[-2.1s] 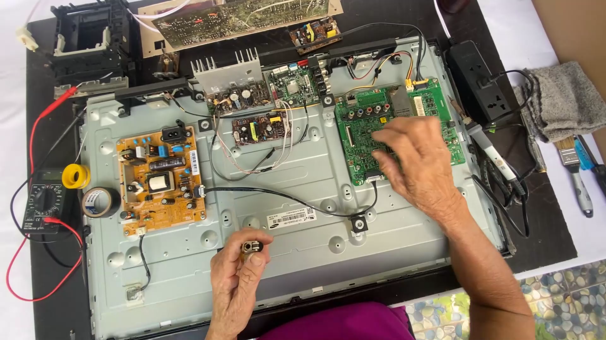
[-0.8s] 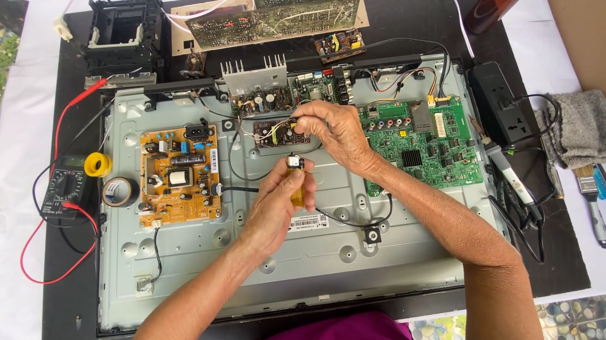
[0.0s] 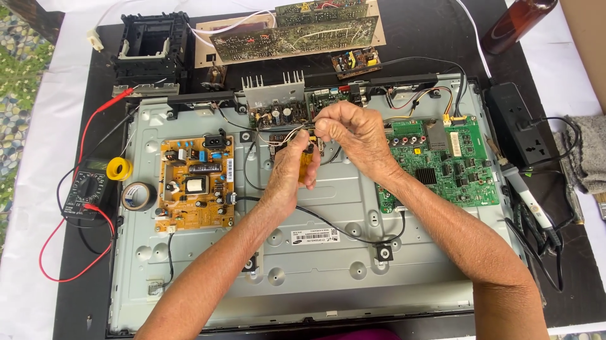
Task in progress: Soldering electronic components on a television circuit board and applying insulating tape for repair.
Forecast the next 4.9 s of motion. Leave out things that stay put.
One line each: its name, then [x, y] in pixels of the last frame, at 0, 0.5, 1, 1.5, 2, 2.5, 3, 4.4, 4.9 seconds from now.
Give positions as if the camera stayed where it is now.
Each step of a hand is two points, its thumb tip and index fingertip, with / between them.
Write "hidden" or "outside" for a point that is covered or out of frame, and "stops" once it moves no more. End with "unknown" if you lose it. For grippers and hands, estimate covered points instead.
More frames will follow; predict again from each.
yellow lighter: [306, 163] [301, 151] [298, 147] [298, 147] [302, 148] [310, 160] [277, 149] [280, 152] [282, 152]
thin white and pink wires: [296, 132] [295, 130] [300, 128] [300, 128] [296, 129] [298, 131] [304, 134] [297, 147] [298, 147]
left hand: [305, 130]/[320, 158] [314, 145]/[313, 157] [312, 139]/[311, 150] [313, 140]/[310, 151] [321, 144]/[316, 143] [330, 163]/[325, 164] [298, 143]/[297, 143] [293, 149]/[294, 154] [295, 151]/[293, 157]
right hand: [316, 122]/[315, 123] [319, 118]/[319, 121] [321, 120]/[321, 122] [320, 119]/[319, 124] [315, 120]/[315, 125] [315, 120]/[316, 125] [316, 127]/[317, 129] [306, 143]/[302, 140] [306, 146]/[306, 142]

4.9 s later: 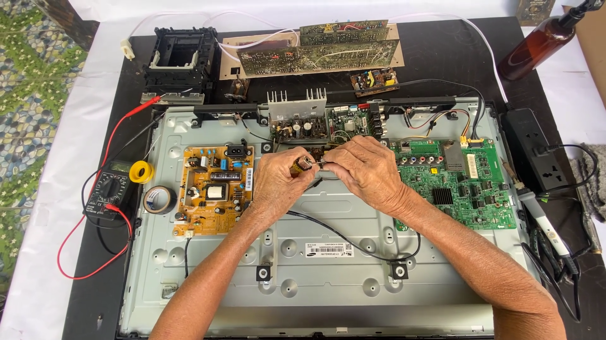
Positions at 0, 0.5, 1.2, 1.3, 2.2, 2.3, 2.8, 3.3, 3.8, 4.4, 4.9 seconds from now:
yellow lighter: [301, 166] [304, 167] [306, 168] [306, 169] [307, 165] [308, 166] [306, 166] [305, 170] [305, 174] [285, 186] [257, 216]
thin white and pink wires: [319, 163] [321, 163] [321, 165] [321, 165] [322, 163] [321, 164] [323, 163] [336, 170] [330, 175] [323, 186] [317, 191]
left hand: [314, 166]/[312, 171] [315, 164]/[316, 171] [314, 170]/[319, 166] [316, 171]/[318, 167] [315, 168]/[317, 169] [315, 168]/[318, 170] [313, 168]/[315, 172] [313, 173]/[315, 176] [312, 176]/[315, 178] [303, 201]/[301, 178] [281, 221]/[280, 205]
right hand: [325, 162]/[326, 158] [328, 159]/[326, 157] [324, 164]/[320, 161] [323, 164]/[321, 162] [325, 161]/[323, 157] [325, 162]/[323, 162] [329, 161]/[328, 158] [350, 140]/[344, 138] [339, 174]/[338, 168] [355, 139]/[351, 136] [334, 141]/[336, 136]

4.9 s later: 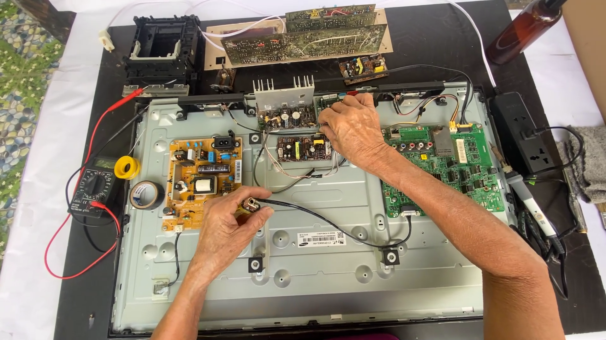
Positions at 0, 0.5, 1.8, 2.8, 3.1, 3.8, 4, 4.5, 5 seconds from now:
yellow lighter: [247, 206] [213, 202] [90, 239] [98, 238] stops
left hand: [272, 211]/[271, 195] [222, 208]/[213, 187] [77, 235]/[73, 232] [81, 242]/[69, 228] [91, 224]/[87, 206] [178, 247]/[174, 236] [187, 213]/[171, 194] [234, 170]/[229, 137] [239, 171]/[232, 137]
right hand: [325, 129]/[326, 124] [332, 130]/[333, 120] [420, 192]/[419, 182] [363, 127]/[358, 98] [353, 130]/[353, 117] [390, 246]/[389, 239] [440, 280]/[439, 271] [477, 278]/[494, 284] [423, 247]/[424, 240]

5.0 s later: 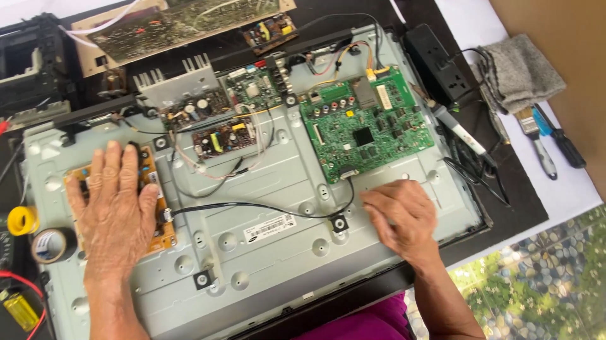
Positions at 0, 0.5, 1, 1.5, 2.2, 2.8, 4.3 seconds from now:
gray and white soldering iron: [454, 126] [454, 126] [457, 122] [456, 122] [473, 115] [471, 121] [349, 244]
left hand: [152, 185]/[130, 149] [147, 184]/[127, 158] [148, 185]/[128, 159] [150, 185]/[129, 158] [149, 184]/[129, 158] [148, 183]/[128, 158] [309, 265]/[326, 224]
right hand: [364, 204]/[364, 197] [471, 188]/[447, 184] [470, 135]/[466, 131] [464, 128]/[472, 122] [480, 121]/[483, 122] [473, 123]/[476, 117] [351, 248]/[355, 226]

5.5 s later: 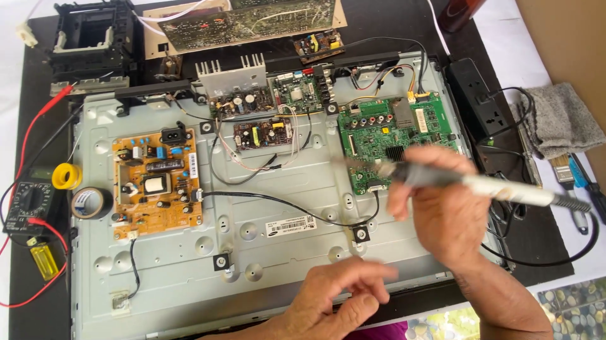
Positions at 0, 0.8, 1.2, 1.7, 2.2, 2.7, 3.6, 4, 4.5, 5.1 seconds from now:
gray and white soldering iron: [466, 183] [338, 92] [270, 68] [243, 125] [223, 133] [217, 138] [218, 146] [221, 146] [223, 145] [229, 139]
yellow solder spool: [66, 177] [66, 177] [66, 177] [66, 177] [66, 177] [66, 177] [66, 177] [67, 181] [32, 175] [160, 187]
left hand: [376, 296]/[395, 273] [308, 280]/[318, 274] [147, 211]/[131, 195] [119, 199]/[113, 178] [126, 200]/[122, 187] [151, 196]/[155, 190] [33, 201]/[26, 177] [61, 204]/[59, 185] [44, 188]/[32, 178] [167, 202]/[160, 197]
right hand: [466, 187]/[410, 157] [275, 92]/[264, 30] [200, 85]/[193, 69] [188, 128]/[180, 99] [179, 151]/[174, 142] [180, 154]/[180, 147] [184, 160]/[180, 150] [187, 166]/[186, 157] [191, 163]/[192, 156] [195, 155]/[197, 149]

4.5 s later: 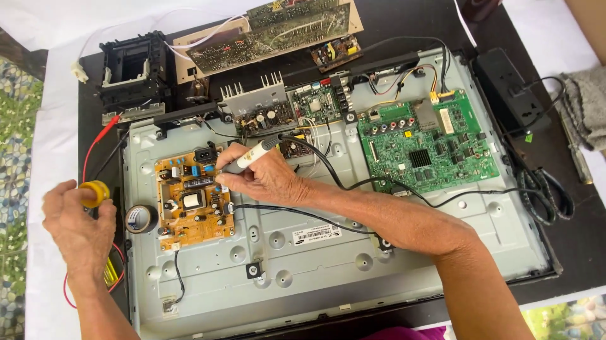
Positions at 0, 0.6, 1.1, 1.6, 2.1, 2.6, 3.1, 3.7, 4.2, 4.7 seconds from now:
gray and white soldering iron: [246, 159] [251, 154] [255, 152] [251, 159] [248, 167] [246, 171] stops
yellow solder spool: [93, 194] [196, 200] [196, 227] [206, 231] stops
left hand: [102, 204]/[93, 196] [200, 214]/[194, 210] [206, 237]/[186, 220] [217, 243]/[193, 222] [222, 243]/[198, 223] [217, 236]/[195, 224] [220, 234]/[200, 225] [221, 232]/[201, 225] stops
right hand: [219, 178]/[220, 171] [221, 171]/[223, 165] [224, 168]/[228, 164] [223, 179]/[228, 174] [223, 184]/[229, 178] [224, 189]/[226, 181] stops

